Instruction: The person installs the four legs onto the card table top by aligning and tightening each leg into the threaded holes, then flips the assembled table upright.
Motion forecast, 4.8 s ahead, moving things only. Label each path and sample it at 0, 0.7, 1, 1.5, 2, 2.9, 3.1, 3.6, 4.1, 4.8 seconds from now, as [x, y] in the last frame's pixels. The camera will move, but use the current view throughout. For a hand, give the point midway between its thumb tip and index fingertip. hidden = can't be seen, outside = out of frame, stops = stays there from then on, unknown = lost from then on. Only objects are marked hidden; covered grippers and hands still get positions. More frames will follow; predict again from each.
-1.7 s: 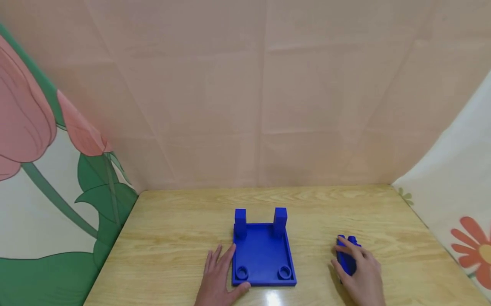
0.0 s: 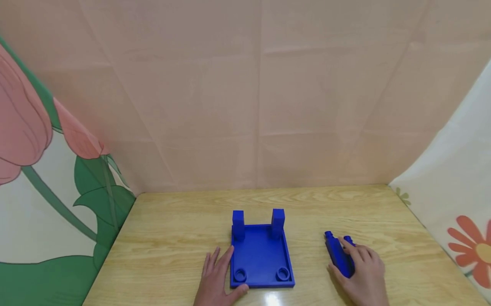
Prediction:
blue square table leg with threaded tip: [338, 255] [335, 257] [337, 256] [337, 253] [311, 251] [285, 243] [280, 243] [260, 249] [249, 258] [244, 261]
right hand: [343, 253] [346, 253] [351, 251] [357, 253] [327, 249] [292, 236] [285, 235] [265, 240] [254, 250] [246, 255]

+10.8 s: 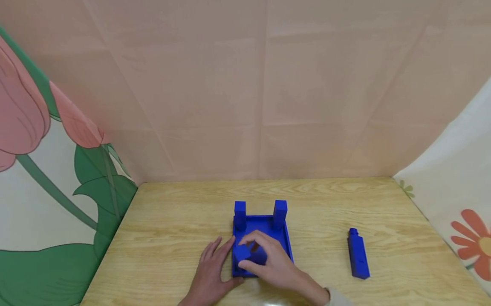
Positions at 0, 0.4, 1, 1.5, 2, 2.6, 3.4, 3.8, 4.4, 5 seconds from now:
right hand: [248, 255] [245, 252] [247, 251] [245, 253] [248, 252] [248, 253] [249, 254] [258, 250] [318, 248] [360, 247]

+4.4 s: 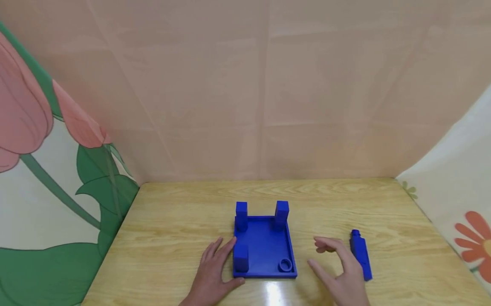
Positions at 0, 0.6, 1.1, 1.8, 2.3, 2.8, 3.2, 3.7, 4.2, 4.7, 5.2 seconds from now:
blue square table leg with threaded tip: [361, 256] [361, 256] [359, 254] [362, 252] [363, 255] [355, 258] [329, 257] [306, 251] [294, 251] [290, 254] [288, 254]
right hand: [320, 250] [362, 249] [369, 253] [383, 249] [383, 251] [364, 252] [336, 249] [312, 243] [301, 242] [295, 246] [293, 247]

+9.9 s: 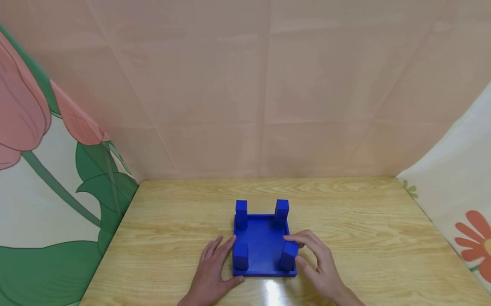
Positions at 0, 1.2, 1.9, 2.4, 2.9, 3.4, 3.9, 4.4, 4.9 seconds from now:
right hand: [298, 246] [297, 247] [297, 250] [297, 248] [298, 250] [298, 250] [301, 253] [297, 256] [296, 258]

